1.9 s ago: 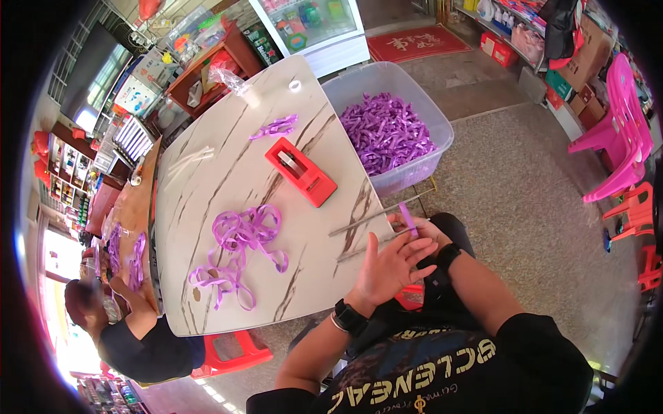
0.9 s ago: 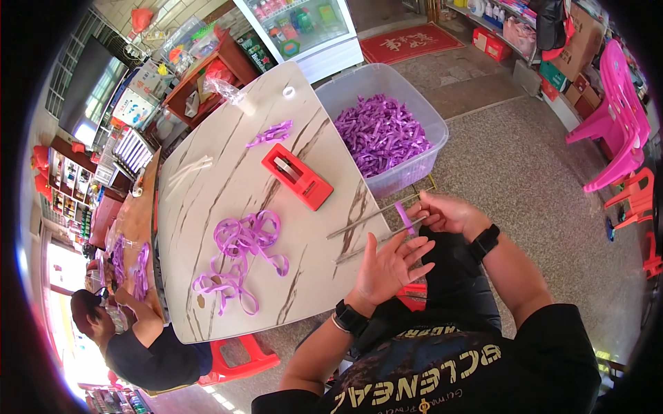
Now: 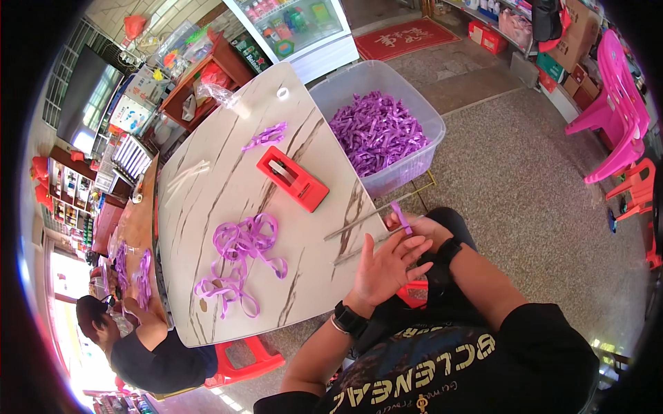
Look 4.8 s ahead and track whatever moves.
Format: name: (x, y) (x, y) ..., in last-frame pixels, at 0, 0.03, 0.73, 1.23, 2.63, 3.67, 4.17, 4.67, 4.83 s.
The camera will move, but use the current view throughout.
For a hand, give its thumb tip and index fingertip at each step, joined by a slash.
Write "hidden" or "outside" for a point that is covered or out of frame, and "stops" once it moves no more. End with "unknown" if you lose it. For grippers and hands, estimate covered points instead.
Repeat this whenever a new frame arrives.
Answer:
purple ribbon: (401, 217) (401, 218) (402, 218) (401, 218) (432, 247) (231, 125) hidden hidden hidden
left hand: (364, 234)/(413, 228) (365, 234)/(413, 227) (366, 234)/(411, 229) (366, 234)/(413, 229) (416, 256)/(425, 224) (230, 138)/(227, 131) (260, 217)/(250, 217) (261, 233)/(251, 234) (266, 234)/(257, 233)
right hand: (393, 214)/(391, 223) (395, 211)/(393, 221) (406, 209)/(413, 209) (398, 215)/(396, 221) (433, 249)/(428, 263) outside unknown

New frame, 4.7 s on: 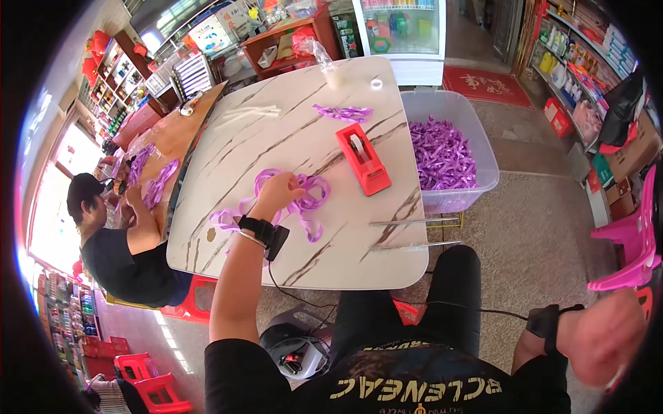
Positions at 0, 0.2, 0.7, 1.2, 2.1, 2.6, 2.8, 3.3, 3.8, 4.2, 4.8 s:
purple ribbon: hidden (315, 188) (309, 194) (329, 132) (464, 238) (484, 243) (497, 238) (497, 216) (470, 218) (461, 209) (468, 224)
left hand: (304, 194)/(294, 191) (309, 197)/(300, 192) (305, 188)/(299, 186) (312, 116)/(318, 135) (439, 243)/(438, 249) (481, 246)/(480, 252) (498, 234)/(495, 241) (511, 189)/(509, 197) (481, 149)/(489, 163) (430, 156)/(437, 174) (409, 210)/(405, 225)

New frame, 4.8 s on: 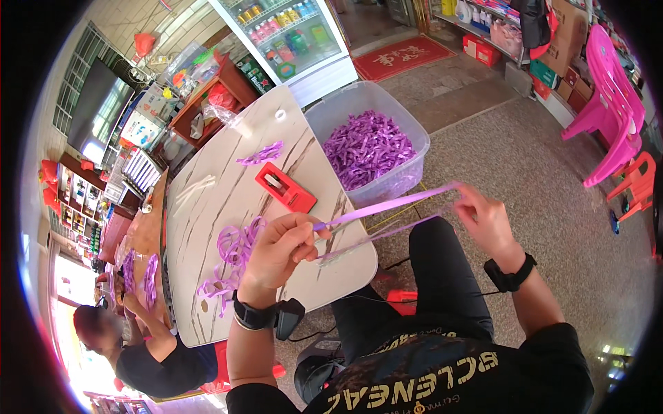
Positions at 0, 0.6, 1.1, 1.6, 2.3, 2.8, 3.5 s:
purple ribbon: (383, 207) (378, 243) (387, 267) (387, 270) (402, 227) (385, 223) (393, 248)
left hand: (309, 225)/(313, 239) (359, 238)/(363, 255) (376, 272)/(376, 270) (380, 275)/(380, 273) (366, 201)/(366, 201) (375, 207)/(369, 207) (376, 205)/(365, 206)
right hand: (459, 212)/(458, 192) (393, 247)/(384, 233) (398, 260)/(399, 263) (399, 264)/(401, 278) (398, 209)/(393, 214) (385, 219)/(379, 225) (419, 304)/(419, 302)

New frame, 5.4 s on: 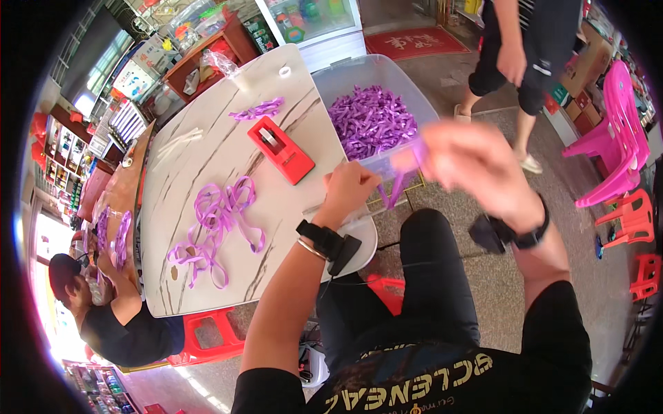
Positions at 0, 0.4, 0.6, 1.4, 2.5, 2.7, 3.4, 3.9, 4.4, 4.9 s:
purple ribbon: (400, 181) (369, 154) (378, 169) (398, 228) (382, 182) (385, 185) (389, 201) stops
left hand: (379, 180)/(373, 183) (375, 181)/(370, 185) (378, 176)/(373, 177) (383, 186)/(377, 184) (365, 171)/(363, 179) (373, 175)/(371, 178) (384, 186)/(376, 186) (382, 179)/(375, 180) (367, 211)/(396, 220) (357, 202)/(397, 213)
right hand: (438, 161)/(405, 153) (351, 98)/(340, 105) (359, 127)/(355, 135) (419, 271)/(415, 279) (373, 147)/(365, 155) (377, 159)/(369, 165) (396, 218)/(397, 223) (395, 215)/(393, 220) (395, 213)/(393, 218) (413, 201)/(409, 220)

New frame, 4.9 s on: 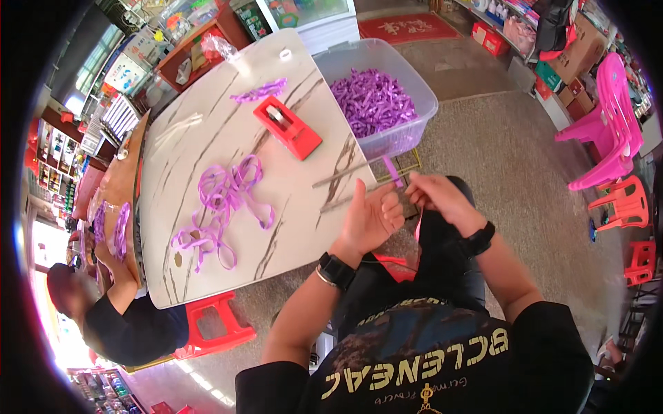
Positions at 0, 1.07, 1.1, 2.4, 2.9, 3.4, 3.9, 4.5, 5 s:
right hand: (415, 175)/(411, 194) (293, 127)/(300, 130) (291, 129)/(297, 131) (325, 138)/(330, 137) (384, 165)/(395, 168) (392, 172)/(399, 170) (401, 172)/(418, 163) (382, 173)/(369, 175) (390, 171)/(389, 175)

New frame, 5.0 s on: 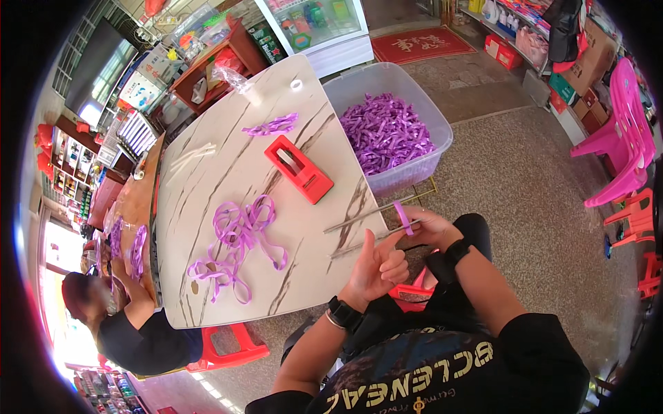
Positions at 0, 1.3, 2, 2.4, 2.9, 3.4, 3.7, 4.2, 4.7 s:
purple ribbon: (403, 218) (405, 218) (405, 218) (404, 218) (405, 219) (404, 219) (404, 218) (405, 217) (462, 200)
right hand: (403, 210)/(401, 214) (408, 213)/(405, 216) (392, 218)/(388, 223) (418, 196)/(411, 211) (411, 210)/(415, 212) (402, 216)/(395, 220) (398, 214)/(387, 216) (402, 205)/(395, 214) (458, 191)/(451, 199)

